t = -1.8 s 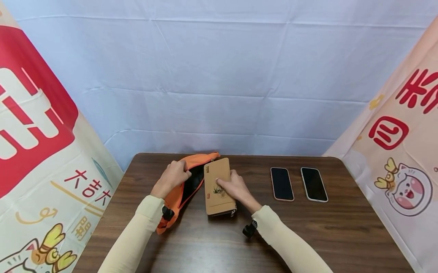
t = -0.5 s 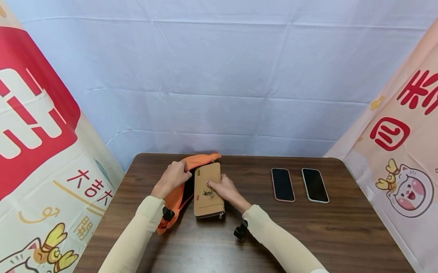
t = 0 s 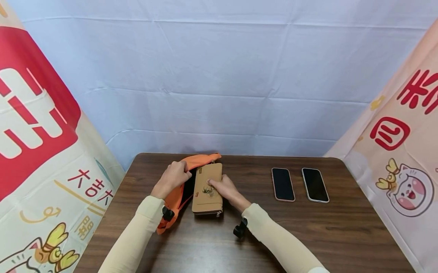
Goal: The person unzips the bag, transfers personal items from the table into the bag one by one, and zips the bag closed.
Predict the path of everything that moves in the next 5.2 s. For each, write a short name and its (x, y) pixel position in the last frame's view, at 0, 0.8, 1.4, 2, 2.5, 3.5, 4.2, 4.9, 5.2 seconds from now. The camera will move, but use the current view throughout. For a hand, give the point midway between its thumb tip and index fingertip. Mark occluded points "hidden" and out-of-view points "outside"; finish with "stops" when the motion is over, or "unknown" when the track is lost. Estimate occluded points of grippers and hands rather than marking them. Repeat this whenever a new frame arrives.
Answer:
tan zip wallet: (208, 189) (205, 187) (203, 186) (203, 186) (202, 184) stops
right hand: (217, 180) (214, 178) (215, 176) (215, 176) (214, 175) (214, 175) (213, 176) (210, 176) (209, 176)

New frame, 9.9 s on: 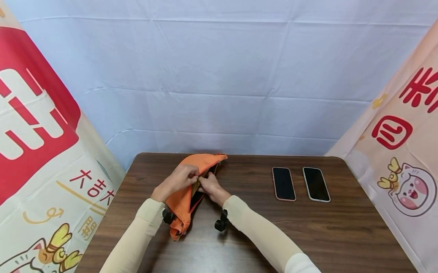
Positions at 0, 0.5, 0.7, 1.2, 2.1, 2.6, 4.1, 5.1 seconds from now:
right hand: (205, 175) (205, 176) (204, 177) (205, 177) (209, 176) (211, 175) (226, 169) (237, 166)

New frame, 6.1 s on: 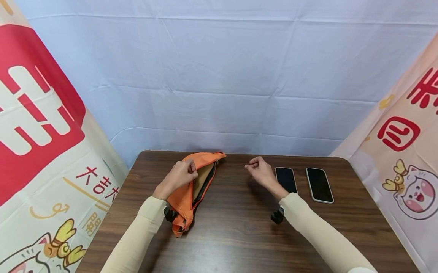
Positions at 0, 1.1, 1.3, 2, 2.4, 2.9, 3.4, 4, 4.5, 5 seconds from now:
right hand: (253, 164) (266, 165) (268, 165) (274, 167) (277, 167) (282, 168) (287, 169) (291, 171) (293, 172) (293, 179)

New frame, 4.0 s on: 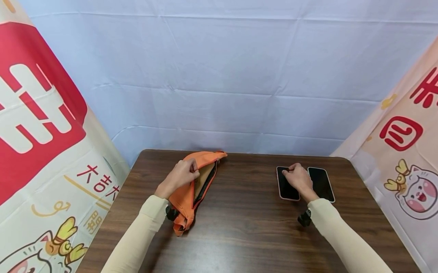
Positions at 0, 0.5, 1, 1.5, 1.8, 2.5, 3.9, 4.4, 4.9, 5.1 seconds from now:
right hand: (292, 170) (295, 172) (294, 178) (293, 181) (292, 182) (292, 182) (296, 175) (290, 178) stops

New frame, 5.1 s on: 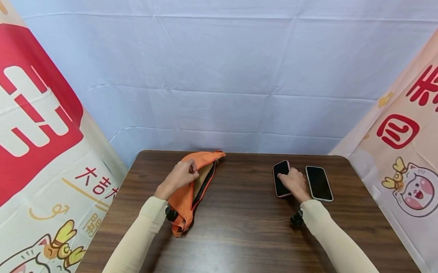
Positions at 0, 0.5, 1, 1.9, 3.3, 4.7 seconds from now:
phone in pink case: (283, 179) (283, 179) (282, 178) (282, 178) (280, 176) (275, 173)
right hand: (289, 174) (288, 173) (289, 173) (289, 171) (287, 169) (281, 167)

